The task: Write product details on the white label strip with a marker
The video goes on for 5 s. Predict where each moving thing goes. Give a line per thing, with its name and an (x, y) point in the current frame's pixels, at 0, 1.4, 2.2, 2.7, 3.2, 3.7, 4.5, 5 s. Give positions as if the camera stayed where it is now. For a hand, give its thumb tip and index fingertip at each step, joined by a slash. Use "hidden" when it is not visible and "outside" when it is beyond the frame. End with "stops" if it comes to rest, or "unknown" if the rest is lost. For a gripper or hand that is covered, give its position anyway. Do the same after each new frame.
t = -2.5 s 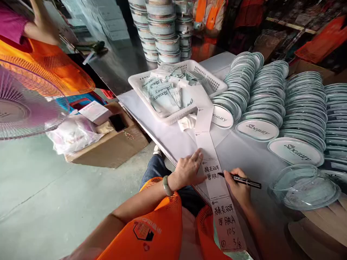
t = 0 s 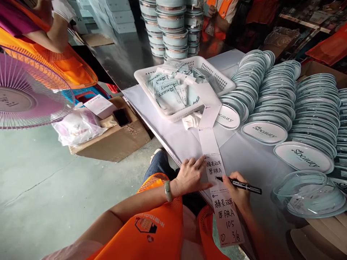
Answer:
black marker pen: (240, 185) (238, 197) (238, 197) (251, 199) (249, 197) (251, 198) (250, 192) (251, 193)
right hand: (223, 175)/(232, 185) (220, 185)/(228, 195) (221, 187)/(229, 197) (235, 186)/(243, 196) (232, 184)/(240, 195) (233, 185)/(242, 196) (233, 181)/(242, 192) (233, 180)/(241, 192)

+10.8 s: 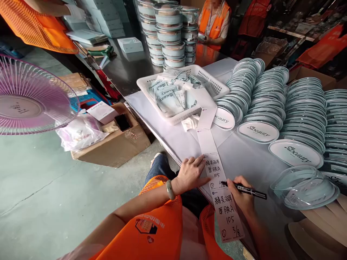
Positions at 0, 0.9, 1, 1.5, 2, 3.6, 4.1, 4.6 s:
black marker pen: (245, 190) (266, 212) (263, 214) (262, 207) (262, 208) (243, 175) (245, 169) (241, 179)
white label strip: (208, 147) (207, 145) (207, 145) (209, 147) (209, 145) hidden (216, 149) (214, 154)
left hand: (210, 178)/(205, 160) (207, 182)/(208, 174) (210, 197)/(211, 185) (216, 198)/(214, 185) (216, 197)/(215, 183) unknown
right hand: (228, 179)/(236, 188) (248, 196)/(254, 208) (246, 197)/(253, 210) (246, 195)/(253, 205) (247, 193)/(252, 203) (233, 164)/(236, 172) (237, 159)/(237, 168) (230, 169)/(232, 176)

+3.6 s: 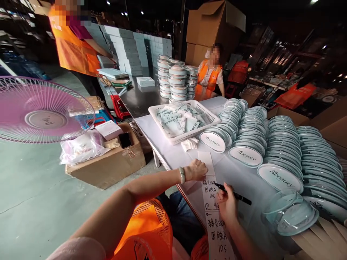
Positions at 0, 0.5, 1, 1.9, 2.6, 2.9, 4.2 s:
black marker pen: (233, 194) (234, 188) (231, 197) (259, 215) (246, 219) (246, 225) (244, 225)
right hand: (223, 182)/(227, 192) (227, 178)/(227, 187) (221, 187)/(223, 195) (248, 199)/(252, 210) (228, 210)/(236, 220) (228, 211)/(236, 224) (228, 212)/(236, 224)

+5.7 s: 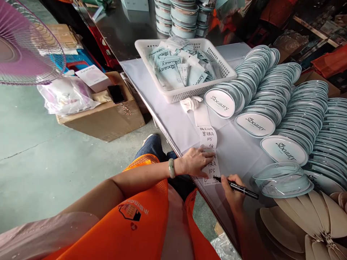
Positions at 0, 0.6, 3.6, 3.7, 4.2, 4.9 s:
black marker pen: (236, 187) (236, 187) (242, 195) (241, 195) (243, 200) (246, 204)
white label strip: (206, 131) (206, 131) (224, 169) (223, 170) (226, 175) (221, 171)
right hand: (222, 175)/(228, 185) (222, 175)/(228, 185) (234, 188)/(235, 196) (235, 189)/(235, 197) (238, 192)/(238, 200) (240, 197)/(240, 203)

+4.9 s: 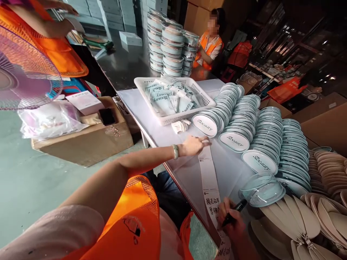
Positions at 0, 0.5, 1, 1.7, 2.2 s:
black marker pen: (234, 214) (231, 174) (226, 178) (220, 183) (219, 184)
white label strip: (210, 184) (210, 178) (206, 196) (207, 191) (206, 190)
left hand: (199, 145)/(208, 142) (206, 174)/(204, 155) (202, 191)/(200, 174) (202, 191)/(199, 167) (201, 191)/(199, 168)
right hand: (228, 207)/(229, 214) (223, 169)/(226, 176) unknown

